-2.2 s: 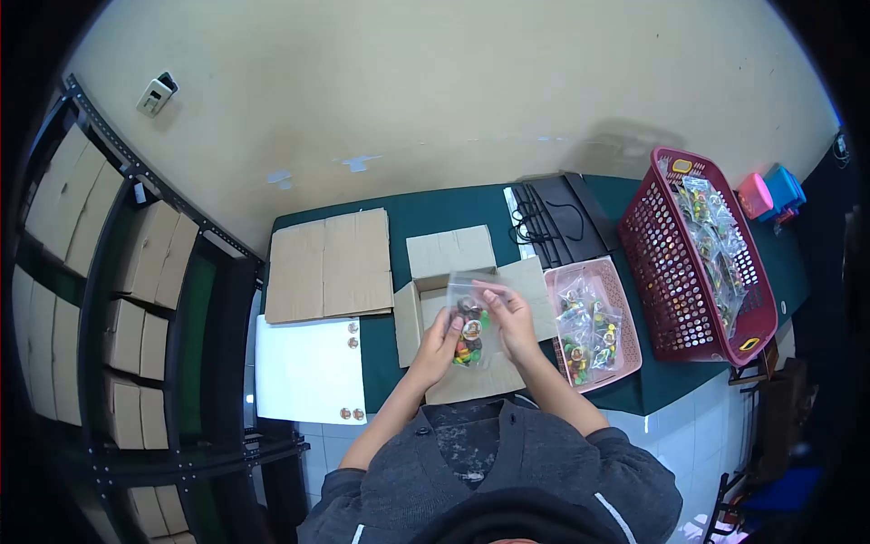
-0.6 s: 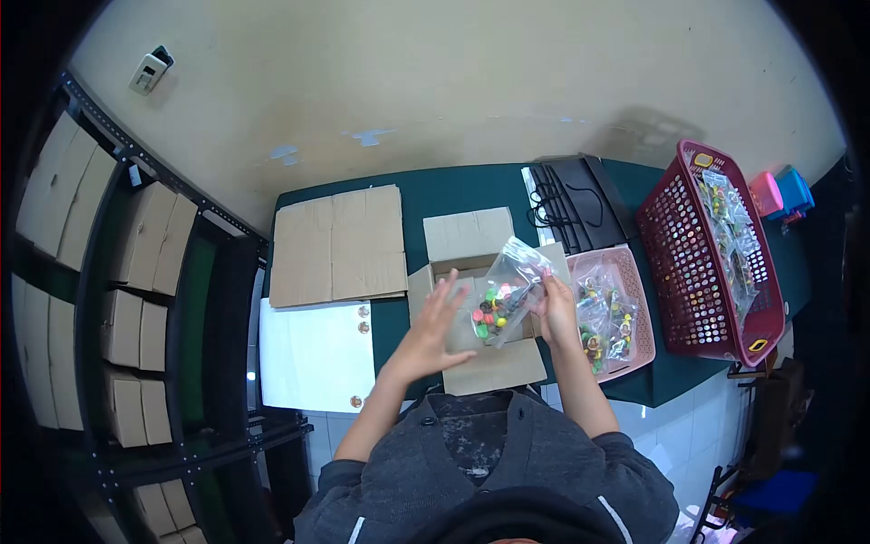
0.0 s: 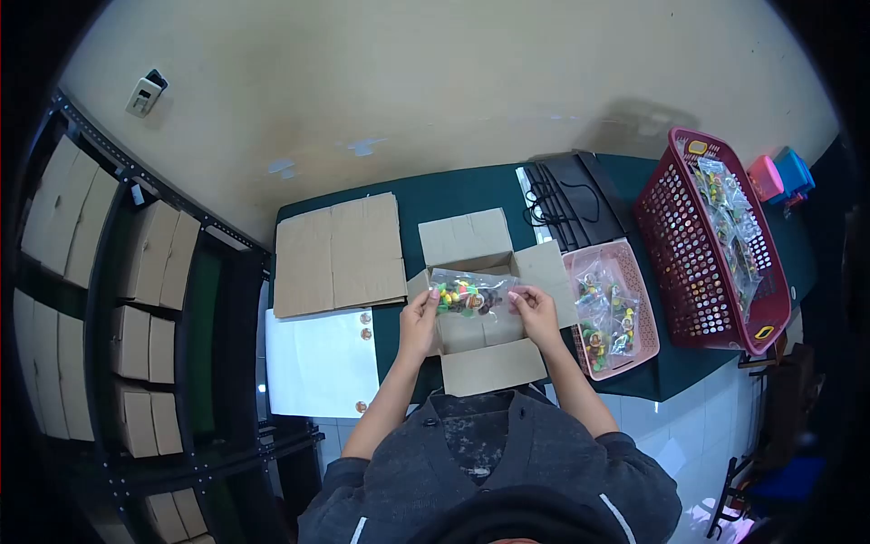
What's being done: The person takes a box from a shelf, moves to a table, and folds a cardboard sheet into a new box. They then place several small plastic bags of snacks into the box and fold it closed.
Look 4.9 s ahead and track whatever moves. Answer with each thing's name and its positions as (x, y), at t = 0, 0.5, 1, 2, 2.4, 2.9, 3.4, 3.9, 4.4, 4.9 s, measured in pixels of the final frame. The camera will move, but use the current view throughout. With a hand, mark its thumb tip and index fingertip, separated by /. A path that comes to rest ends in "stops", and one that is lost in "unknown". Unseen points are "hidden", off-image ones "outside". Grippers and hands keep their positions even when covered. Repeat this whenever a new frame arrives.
clear zip bag of colorful candies: (470, 292) (469, 290) (444, 293) stops
clear zip bag of colorful candies: (624, 326) (624, 326) (624, 326) (484, 301) (477, 302) (480, 303) (489, 303) (484, 302) (492, 305) (470, 345)
left hand: (435, 293)/(440, 290) (446, 302)/(441, 289) (444, 315)/(436, 299) (474, 304)/(477, 301) (467, 307)/(468, 299) (470, 312)/(465, 296) (489, 324)/(469, 288) (478, 309)/(469, 289) (490, 329)/(473, 294) (471, 311)/(471, 310)
right hand: (512, 295)/(508, 293) (498, 280)/(499, 269) (601, 279)/(611, 264) (494, 303)/(486, 304) (488, 306)/(479, 303) (490, 307)/(484, 301) (497, 304)/(493, 307) (492, 306)/(483, 299) (493, 302)/(485, 299) (486, 313)/(474, 315)

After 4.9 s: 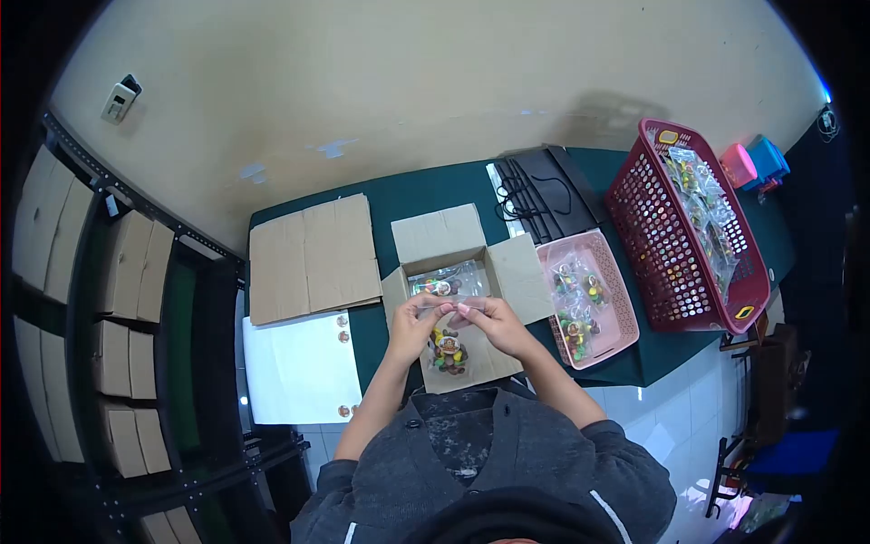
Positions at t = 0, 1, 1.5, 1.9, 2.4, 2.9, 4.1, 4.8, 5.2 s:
clear zip bag of colorful candies: (449, 340) (452, 296) (471, 309) (442, 314) (449, 294) (449, 298) (453, 311) stops
clear zip bag of colorful candies: (576, 330) (576, 330) (576, 330) (576, 330) (576, 330) (576, 330) (581, 330) (479, 300) (463, 309)
left hand: (447, 306)/(447, 305) (445, 304)/(448, 300) (462, 347)/(443, 286) (442, 322)/(434, 305) (405, 292)/(417, 301) (412, 301)/(398, 275) (463, 335)/(458, 316) (476, 301)/(478, 294) (457, 304)/(465, 304)
right hand: (463, 306)/(450, 309) (469, 293)/(462, 291) (498, 282)/(487, 282) (486, 296)/(477, 294) (477, 299)/(475, 302) (477, 305)/(483, 288) (580, 330)/(595, 316) (481, 306)/(481, 289) (472, 306)/(466, 298)

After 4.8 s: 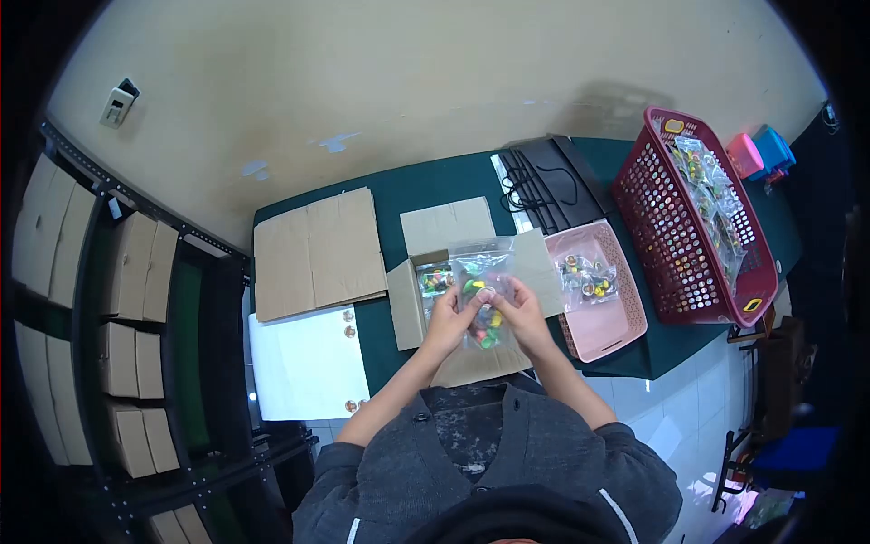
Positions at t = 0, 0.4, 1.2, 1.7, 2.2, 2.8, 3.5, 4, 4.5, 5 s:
clear zip bag of colorful candies: (484, 294) (469, 302) (463, 309) (463, 311) (469, 316) (464, 348) (450, 302) (488, 294) (454, 303) (456, 301)
left hand: (482, 294)/(484, 287) (463, 298)/(471, 297) (471, 329)/(451, 291) (465, 319)/(453, 298) (458, 314)/(454, 302) (445, 310)/(449, 305) (455, 306)/(457, 299) (471, 333)/(453, 281) (437, 301)/(435, 282) (422, 298)/(424, 291)
right hand: (487, 299)/(486, 282) (478, 299)/(472, 291) (473, 295)/(466, 292) (468, 302)/(466, 292) (471, 303)/(462, 298) (480, 307)/(460, 317) (467, 295)/(462, 292) (519, 260)/(504, 261) (482, 295)/(478, 299) (488, 293)/(481, 299)

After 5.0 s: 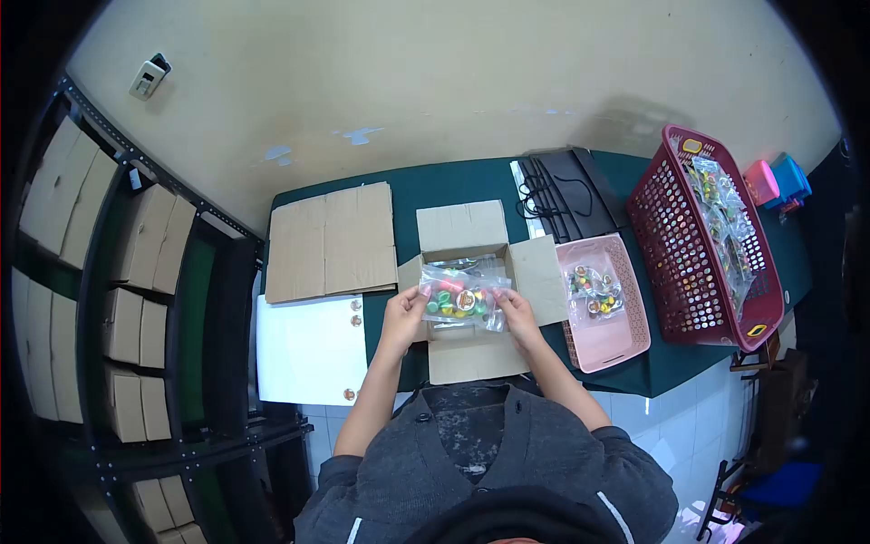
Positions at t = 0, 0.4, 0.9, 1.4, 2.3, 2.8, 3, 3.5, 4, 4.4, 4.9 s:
clear zip bag of colorful candies: (464, 298) (468, 300) (476, 310) (468, 316) stops
clear zip bag of colorful candies: (600, 299) (600, 299) (600, 299) (600, 299) (632, 246) (453, 285) (478, 300) (472, 300) (470, 300) (479, 297) (481, 298)
left hand: (430, 292)/(433, 286) (439, 297)/(446, 295) (453, 306)/(447, 281) (470, 328)/(471, 321) (459, 310)/(464, 303) (454, 291)/(458, 287) (477, 315)/(481, 302) (456, 297)/(468, 301) (457, 300)/(466, 299) (478, 309)/(473, 299) (487, 318)/(478, 298)
right hand: (495, 293)/(488, 299) (502, 291)/(495, 292) (501, 303)/(501, 296) (566, 271)/(568, 259) (655, 269)/(650, 274) (482, 304)/(482, 301) (478, 302)/(474, 296) (480, 295)/(467, 298) (481, 291)/(464, 295) (485, 285)/(473, 284) (485, 290)/(478, 285)

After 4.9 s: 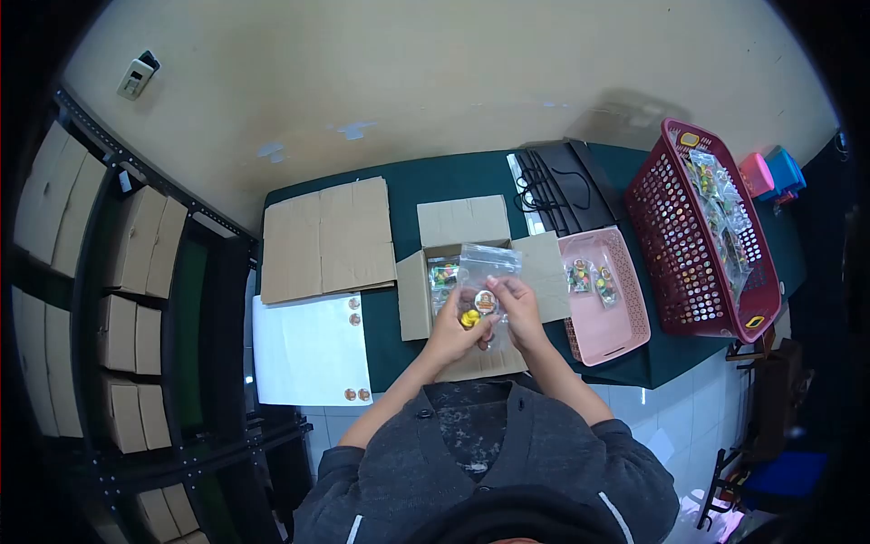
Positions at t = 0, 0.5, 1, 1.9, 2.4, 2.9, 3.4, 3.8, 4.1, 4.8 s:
clear zip bag of colorful candies: (485, 295) (471, 317) (471, 276) (498, 269) (505, 289) (493, 282) (492, 287) (475, 261) (476, 261) (460, 238)
left hand: (492, 315)/(482, 295) (468, 293)/(468, 288) (456, 293)/(452, 263) (448, 292)/(455, 270) (478, 310)/(478, 292) (479, 307)/(475, 288) (476, 321)/(478, 299) (443, 269)/(426, 247) (456, 284)/(455, 261) (457, 278)/(441, 266)
right hand: (489, 286)/(482, 281) (482, 295)/(473, 297) (494, 288)/(480, 271) (512, 282)/(501, 266) (498, 278)/(498, 275) (522, 265)/(510, 260) (503, 283)/(496, 282) (498, 275)/(508, 261) (496, 279)/(506, 257) (482, 284)/(489, 274)

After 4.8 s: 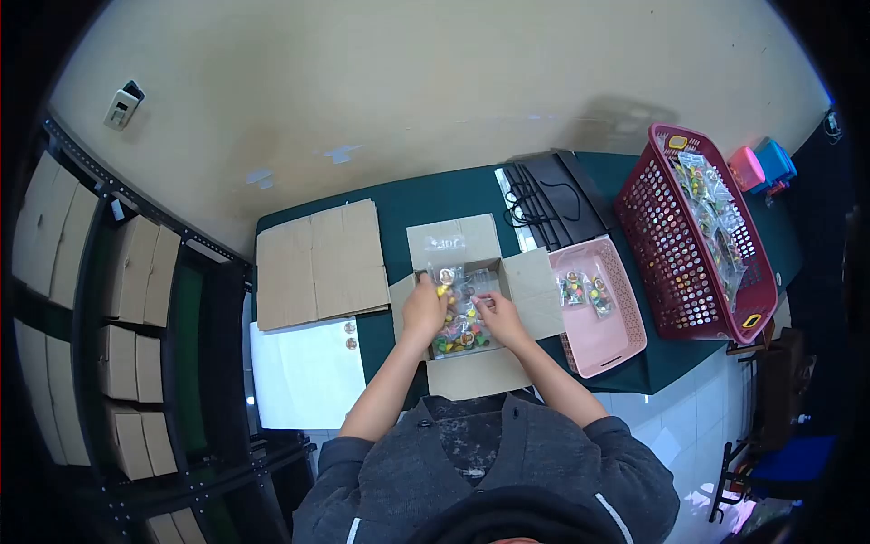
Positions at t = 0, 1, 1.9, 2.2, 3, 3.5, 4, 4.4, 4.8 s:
clear zip bag of colorful candies: (446, 272) (439, 299) stops
clear zip bag of colorful candies: (598, 294) (598, 294) (543, 272) (480, 302) (483, 306) (483, 310) (486, 321) (469, 359) (488, 312)
left hand: (449, 300)/(433, 289) (463, 336)/(447, 305) (507, 310)/(498, 280) (474, 304)/(473, 288) (487, 319)/(478, 302) (490, 329)/(482, 307) (465, 313)/(476, 311) (458, 317)/(466, 318) (482, 320)/(471, 284)
right hand: (475, 305)/(481, 294) (539, 274)/(540, 257) (545, 284)/(540, 280) (490, 306)/(476, 307) (495, 300)/(479, 308) (502, 295)/(483, 301) (502, 292)/(500, 281) (493, 317)/(474, 326) (500, 306)/(490, 282)

